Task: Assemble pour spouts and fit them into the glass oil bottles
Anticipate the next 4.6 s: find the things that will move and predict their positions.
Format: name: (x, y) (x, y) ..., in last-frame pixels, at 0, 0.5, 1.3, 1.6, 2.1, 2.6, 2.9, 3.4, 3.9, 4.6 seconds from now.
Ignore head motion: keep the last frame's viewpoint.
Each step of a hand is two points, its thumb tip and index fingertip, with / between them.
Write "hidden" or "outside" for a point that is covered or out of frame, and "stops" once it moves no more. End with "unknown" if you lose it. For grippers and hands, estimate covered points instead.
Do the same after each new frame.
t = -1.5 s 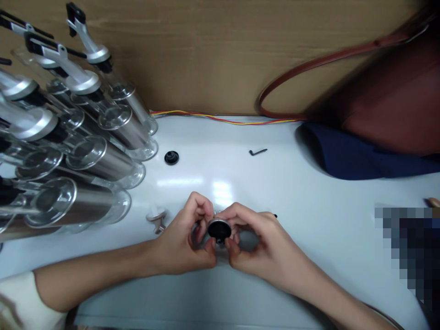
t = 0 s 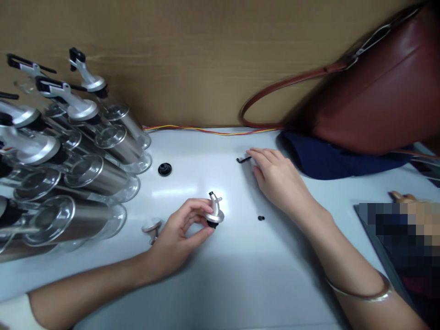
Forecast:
black L-shaped spout lever: (244, 159) (247, 173) (220, 191) (217, 194) (214, 195) (214, 196) (213, 196) (214, 197) (215, 198) (212, 203)
left hand: (212, 229)/(208, 215) (213, 231)/(208, 215) (214, 232)/(220, 220) (214, 232)/(212, 202) (214, 235)/(208, 192) (215, 237)/(209, 194) (214, 240)/(206, 195) (216, 244)/(210, 194) (216, 243)/(209, 192) (215, 240)/(205, 199)
right hand: (257, 165)/(245, 153) (255, 176)/(243, 172) (231, 198)/(224, 200) (227, 202)/(218, 201) (214, 232)/(216, 205) (215, 226)/(217, 205) (213, 226)/(215, 202) (214, 228)/(208, 198) (222, 208)/(208, 199) (216, 225)/(208, 206)

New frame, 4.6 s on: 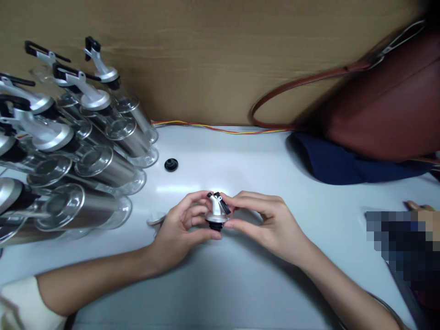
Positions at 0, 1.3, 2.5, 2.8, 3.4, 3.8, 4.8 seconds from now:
silver pour spout with black stopper: (217, 214) (219, 215) (219, 209) (218, 207) (227, 223) (253, 285) (248, 296)
black L-shaped spout lever: (221, 201) (224, 196) (220, 193) (218, 192) (228, 205) (263, 269) (252, 282)
left hand: (221, 238)/(213, 196) (221, 236)/(217, 190) (217, 223)/(216, 203) (217, 219)/(214, 206) (223, 239)/(226, 229) (242, 299)/(242, 277) outside
right hand: (224, 223)/(216, 203) (231, 206)/(222, 202) (228, 210)/(228, 206) (257, 203)/(240, 201) unknown

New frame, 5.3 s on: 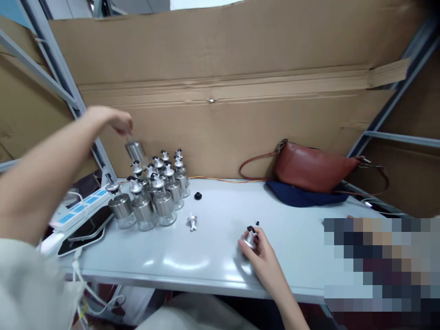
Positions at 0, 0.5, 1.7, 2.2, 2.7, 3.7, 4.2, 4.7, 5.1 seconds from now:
silver pour spout with black stopper: (250, 239) (257, 241) (234, 207) (233, 213) (233, 214) (236, 225) (81, 93) (135, 144) (145, 156)
black L-shaped spout lever: (252, 230) (254, 231) (240, 197) (240, 201) (239, 207) (241, 214) (77, 81) (137, 138) (146, 151)
glass oil bottle with steel sleeve: (135, 150) (182, 164) (226, 246) (230, 247) (228, 248) (231, 256) (129, 124) (144, 165) (151, 171)
left hand: (131, 136)/(129, 134) (156, 102)/(162, 121) (242, 254)/(244, 235) (228, 276)/(244, 262) (230, 278)/(242, 260) (240, 243)/(236, 232) (123, 116)/(101, 100) (144, 156)/(140, 150) (147, 167)/(145, 163)
right hand: (240, 240)/(244, 238) (245, 237)/(249, 234) (219, 226)/(220, 216) (223, 219)/(224, 212) (225, 220)/(230, 217) (250, 242)/(262, 222) (232, 255)/(239, 232) (230, 257)/(229, 239) (215, 267)/(212, 248)

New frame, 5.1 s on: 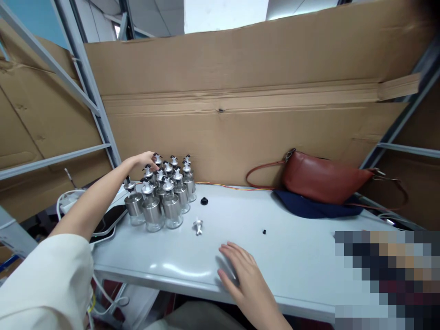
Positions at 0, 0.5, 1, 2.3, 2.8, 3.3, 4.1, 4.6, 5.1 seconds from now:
glass oil bottle with steel sleeve: (171, 209) (171, 209) (171, 209) (234, 253) (242, 253) (242, 252) (234, 257) (240, 259) (186, 226)
silver pour spout with black lever: (168, 185) (168, 185) (168, 185) (238, 220) (249, 220) (248, 220) (246, 219) (262, 211) (252, 218)
left hand: (157, 170)/(156, 166) (162, 157)/(160, 152) (142, 179)/(143, 174) (244, 231)/(246, 223) (251, 228)/(257, 228) (253, 229)/(257, 231) (243, 223)/(256, 212) (257, 246)/(263, 237) (192, 211)/(193, 209)
right hand: (221, 272)/(218, 252) (234, 303)/(208, 254) (243, 300)/(209, 254) unknown

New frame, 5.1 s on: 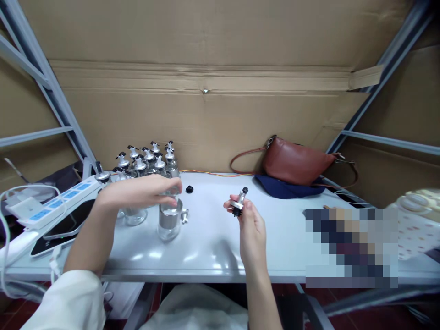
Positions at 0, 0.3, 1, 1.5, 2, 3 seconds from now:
glass oil bottle with steel sleeve: (170, 216) (157, 199) stops
silver pour spout with black lever: (238, 204) (229, 207) (234, 225) (219, 230) (220, 235) (218, 221)
left hand: (176, 201)/(177, 198) (157, 188)/(161, 187) (205, 229)/(205, 217) (215, 231)/(219, 219) (214, 231)/(211, 232) (213, 224)/(208, 228)
right hand: (246, 200)/(230, 199) (231, 203)/(221, 206) (225, 217)/(229, 230) (213, 229)/(215, 233) (209, 229)/(216, 241) (217, 224)/(215, 231)

